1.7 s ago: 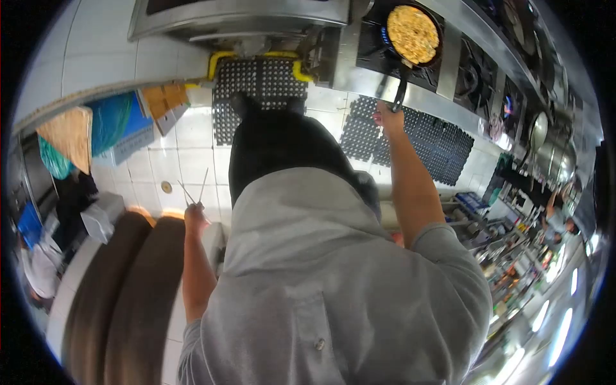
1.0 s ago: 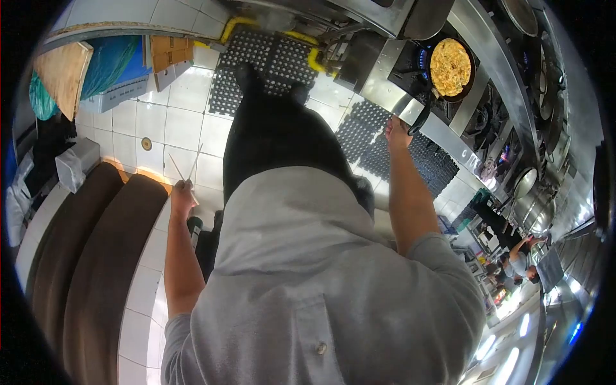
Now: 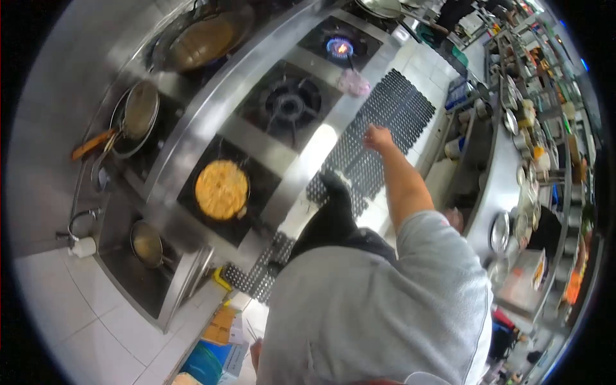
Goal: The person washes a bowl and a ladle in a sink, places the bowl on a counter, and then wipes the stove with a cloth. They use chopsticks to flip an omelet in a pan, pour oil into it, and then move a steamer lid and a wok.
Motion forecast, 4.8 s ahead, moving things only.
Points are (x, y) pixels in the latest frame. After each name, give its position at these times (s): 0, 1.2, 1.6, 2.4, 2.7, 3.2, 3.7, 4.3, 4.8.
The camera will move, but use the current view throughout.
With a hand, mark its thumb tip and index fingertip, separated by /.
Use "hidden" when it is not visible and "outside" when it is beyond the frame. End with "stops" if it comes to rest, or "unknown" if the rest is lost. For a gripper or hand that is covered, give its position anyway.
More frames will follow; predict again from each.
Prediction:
pink cloth: (353, 84) (356, 65) (382, 55) (348, 18) (301, 28) (253, 133) (231, 136) (249, 246) (355, 88)
wooden chopstick: hidden (327, 263) (362, 221) (410, 218) (399, 239) (382, 270) (354, 269) (381, 274) (354, 266)
wooden chopstick: hidden (326, 264) (360, 222) (410, 218) (399, 240) (381, 271) (354, 270) (380, 275) (352, 267)
left hand: (267, 340)/(264, 339) (339, 263)/(341, 269) (377, 230)/(378, 231) (372, 257)/(357, 257) (373, 280)/(363, 285) (404, 259)/(399, 265) (366, 266)/(372, 268) (391, 269)/(397, 271) (372, 264)/(369, 267)
right hand: (369, 123)/(366, 129) (367, 58)/(361, 55) (389, 62)/(381, 56) (354, 19)/(345, 17) (303, 29)/(302, 28) (262, 148)/(250, 148) (241, 134)/(228, 139) (266, 248)/(252, 253) (370, 93)/(352, 92)

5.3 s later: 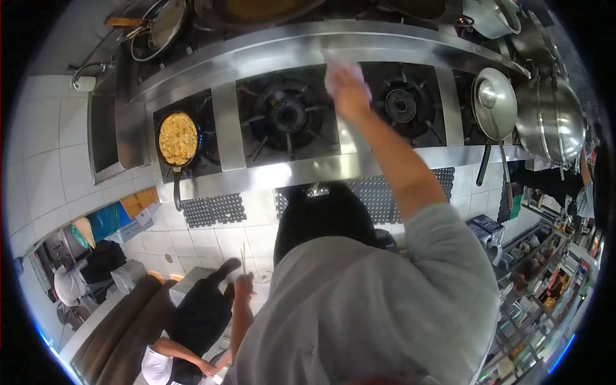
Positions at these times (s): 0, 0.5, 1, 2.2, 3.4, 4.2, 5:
pink cloth: (345, 79) (396, 47) (193, 67) (245, 48) (148, 130) (215, 171) (241, 156)
wooden chopstick: (244, 262) (268, 272) (247, 280) (226, 263) (224, 276) (218, 263) (250, 282)
wooden chopstick: (242, 262) (267, 272) (247, 280) (224, 263) (224, 276) (217, 264) (249, 283)
left hand: (257, 287)/(250, 277) (278, 287)/(277, 283) (266, 303)/(257, 289) (231, 288)/(229, 275) (230, 281)/(237, 283) (226, 271)/(231, 274) (258, 290)/(260, 292)
right hand: (341, 98)/(335, 79) (402, 47)/(399, 42) (167, 78)/(167, 68) (234, 52)/(227, 47) (141, 148)/(144, 146) (204, 167)/(201, 155) (220, 188)/(224, 185)

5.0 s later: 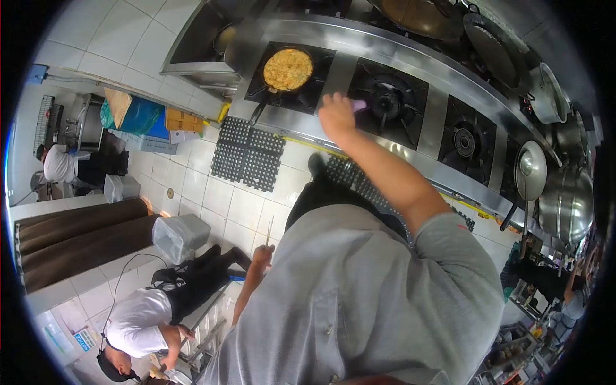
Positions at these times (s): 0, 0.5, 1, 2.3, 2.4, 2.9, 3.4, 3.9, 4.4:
pink cloth: (348, 105) (327, 118) (321, 117) stops
wooden chopstick: (269, 235) (259, 243) (209, 205) (165, 126) (164, 114) (193, 61) (246, 55) (256, 58) (262, 56)
wooden chopstick: (267, 235) (258, 244) (209, 205) (164, 126) (162, 114) (196, 56) (284, 63) (283, 60) (286, 57)
left hand: (273, 246)/(271, 250) (264, 252)/(265, 257) (215, 213)/(218, 219) (161, 137)/(164, 137) (159, 122)/(162, 126) (185, 73)/(200, 72) (236, 62)/(237, 64) (249, 62)/(253, 63) (252, 60)/(256, 60)
right hand: (327, 113)/(329, 115) (318, 133)/(313, 118) (258, 105)/(256, 115) (228, 103)/(236, 111) (211, 108)/(219, 112) (184, 86)/(186, 86) (291, 75)/(293, 70) (292, 68)/(294, 68) (300, 63)/(302, 64)

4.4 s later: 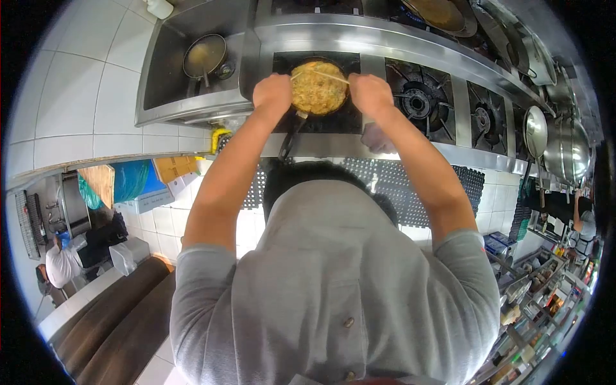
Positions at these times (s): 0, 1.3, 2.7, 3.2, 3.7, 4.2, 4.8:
wooden chopstick: (294, 78) (289, 104) (276, 146) (227, 139) (212, 199) (196, 177) (190, 168)
wooden chopstick: (334, 78) (343, 112) (319, 125) (223, 156) (206, 201) (191, 179) (186, 167)
left hand: (284, 86)/(285, 85) (276, 112)/(278, 113) (273, 165)/(275, 166) (233, 157)/(240, 162) (214, 203)/(218, 209) (198, 187)/(197, 190) (195, 175)/(195, 176)
right hand: (357, 86)/(356, 85) (360, 118)/(361, 119) (335, 156)/(336, 155) (292, 178)/(297, 172) (281, 175)/(290, 178) (360, 225)/(358, 229) (374, 234)/(373, 236)

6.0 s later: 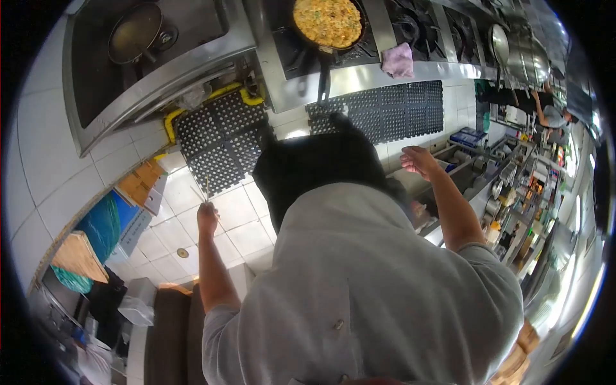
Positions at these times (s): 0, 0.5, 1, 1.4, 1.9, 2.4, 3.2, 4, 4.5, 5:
black frying pan with omelet: (328, 22) (328, 22) (328, 22) (328, 22) (327, 21) (330, 21) outside (334, 13) (330, 19) (328, 20)
wooden chopstick: (207, 193) (183, 164) (195, 193) (200, 158) (258, 212) (284, 225) (219, 252) (193, 220) (188, 205) (349, 149)
wooden chopstick: (201, 198) (176, 171) (189, 200) (198, 161) (255, 216) (279, 231) (216, 258) (186, 225) (182, 211) (346, 151)
left hand: (211, 204)/(212, 207) (185, 174)/(188, 177) (199, 200)/(201, 205) (214, 165)/(217, 167) (264, 215)/(268, 219) (290, 229)/(292, 231) (226, 253)/(230, 255) (201, 227)/(204, 230) (194, 215)/(197, 218) (292, 187)/(291, 177)
right hand: (405, 150)/(401, 153) (409, 137)/(404, 140) (410, 142)/(405, 145) (369, 112)/(365, 116) (350, 78)/(347, 90) (367, 73)/(365, 83) (228, 6)/(239, 29) (361, 68)/(355, 84) (360, 74)/(349, 86) (415, 151)/(412, 157)

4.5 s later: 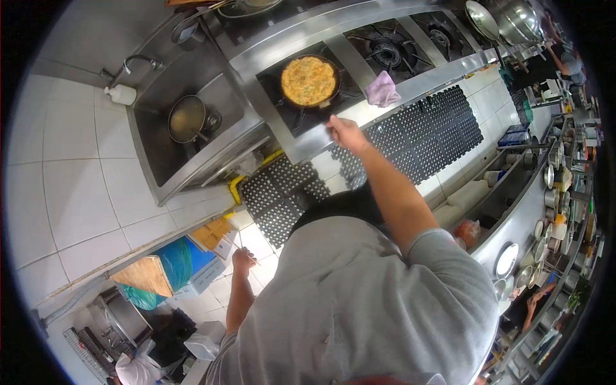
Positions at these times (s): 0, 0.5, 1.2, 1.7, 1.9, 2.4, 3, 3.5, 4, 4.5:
wooden chopstick: (241, 241) (357, 179) (485, 105) (514, 98) (517, 99) (544, 95) (491, 77) (365, 206) (305, 259) (257, 250)
wooden chopstick: (236, 244) (354, 181) (485, 104) (514, 96) (517, 98) (544, 96) (491, 77) (365, 208) (304, 260) (257, 250)
squeeze bottle of oil: hidden hidden hidden (567, 183) (567, 183) (583, 157) (498, 72) (391, 61) (326, 67) (320, 69)
left hand: (246, 248)/(248, 251) (327, 223)/(326, 216) (484, 109)/(478, 109) (515, 103)/(511, 106) (519, 103)/(514, 106) (545, 100)/(540, 101) (509, 92)/(493, 74) (379, 194)/(374, 196) (317, 258)/(321, 260) (268, 249)/(272, 250)
right hand: (332, 117)/(330, 129) (428, 165)/(431, 172) (529, 151)/(528, 153) (566, 185)/(572, 189) (566, 182)/(571, 185) (583, 158)/(589, 160) (504, 89)/(490, 63) (403, 71)/(385, 49) (335, 75)/(325, 57) (332, 75)/(320, 58)

